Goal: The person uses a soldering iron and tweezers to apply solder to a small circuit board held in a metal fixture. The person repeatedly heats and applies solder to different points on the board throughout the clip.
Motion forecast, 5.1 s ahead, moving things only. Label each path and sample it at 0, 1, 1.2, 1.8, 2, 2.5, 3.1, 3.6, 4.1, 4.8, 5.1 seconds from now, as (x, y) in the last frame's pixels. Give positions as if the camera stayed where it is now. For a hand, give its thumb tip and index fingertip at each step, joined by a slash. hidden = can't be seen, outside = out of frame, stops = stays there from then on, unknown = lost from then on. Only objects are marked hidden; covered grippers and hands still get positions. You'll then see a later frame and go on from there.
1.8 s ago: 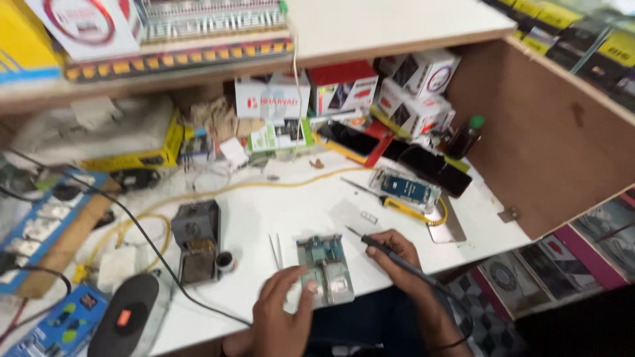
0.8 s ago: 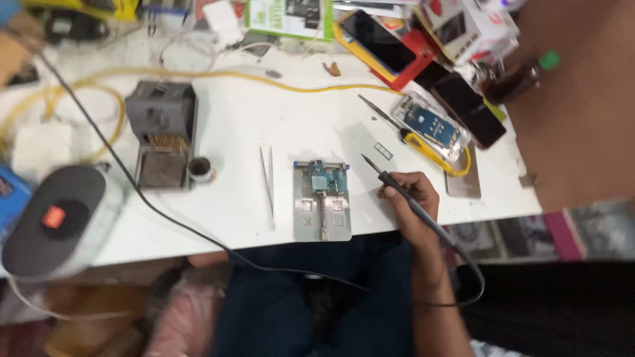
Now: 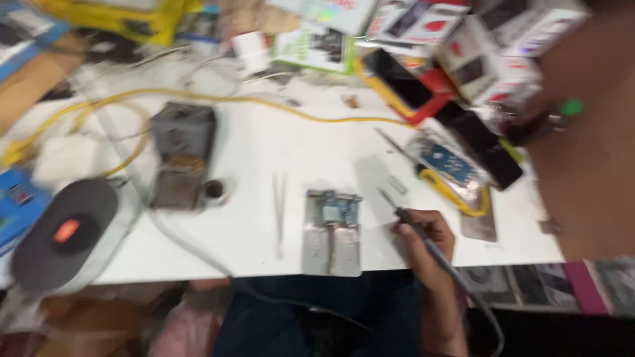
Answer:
metal tweezers: (279, 214) (279, 214) (279, 214) (279, 214) (279, 214) (279, 214) (302, 222) (308, 183) (313, 194) (306, 192) (307, 194)
left hand: (251, 212)/(260, 186) (284, 219)/(295, 193) (267, 215)/(276, 187) (329, 224)/(345, 190) (366, 240)/(391, 202) (287, 220)/(306, 206) (292, 221)/(306, 213) (318, 195)/(310, 172) (326, 200)/(326, 192) stops
right hand: (403, 225)/(407, 216) (411, 228)/(416, 219) (411, 234)/(415, 223) (409, 220)/(413, 209) (415, 226)/(420, 216) (412, 226)/(416, 216) (410, 223)/(412, 213) (414, 224)/(412, 216) (402, 230)/(400, 225) (400, 229)/(396, 222) (399, 228)/(395, 222)

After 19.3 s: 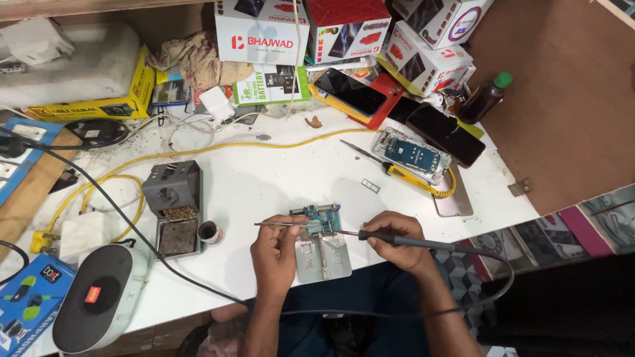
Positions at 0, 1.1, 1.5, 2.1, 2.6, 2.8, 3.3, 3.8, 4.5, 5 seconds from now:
grey soldering iron: (401, 240) (400, 241) (398, 242) (399, 242) (398, 241) (398, 241) (421, 228) stops
metal tweezers: (282, 224) (282, 224) (282, 224) (282, 224) (281, 223) (281, 223) (276, 222) (279, 225) (270, 259) (290, 300)
left hand: (296, 225)/(292, 219) (296, 226)/(293, 219) (297, 227)/(294, 220) (296, 226)/(292, 220) (296, 226)/(292, 219) (295, 225)/(291, 218) (284, 223)/(280, 213) (285, 224)/(278, 212) (285, 259)/(297, 243) (312, 275)/(310, 273)
right hand: (371, 241)/(369, 232) (370, 237)/(371, 231) (369, 239)/(370, 232) (369, 238)/(370, 232) (370, 236)/(370, 231) (370, 237)/(370, 231) (398, 213)/(399, 207) (401, 212)/(403, 202) (396, 214)/(399, 203) (395, 214)/(395, 203)

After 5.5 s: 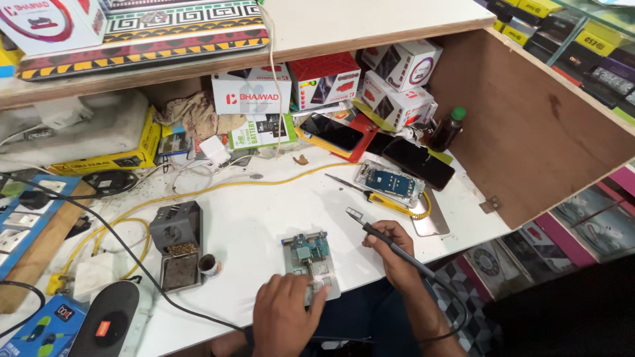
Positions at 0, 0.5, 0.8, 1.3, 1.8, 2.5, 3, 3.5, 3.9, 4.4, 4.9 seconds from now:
metal tweezers: (279, 314) (284, 309) (281, 303) (252, 272) (264, 261) (264, 267) (284, 223) (285, 222) (284, 219) (280, 219) (285, 222)
metal fixture with circuit board: (311, 268) (309, 268) (317, 265) (302, 250) stops
left hand: (325, 286)/(307, 280) (322, 292)/(309, 290) (301, 293)/(299, 289) (281, 260)/(276, 249) (275, 265)/(270, 257) (282, 268)/(282, 259) (304, 231)/(305, 223) stops

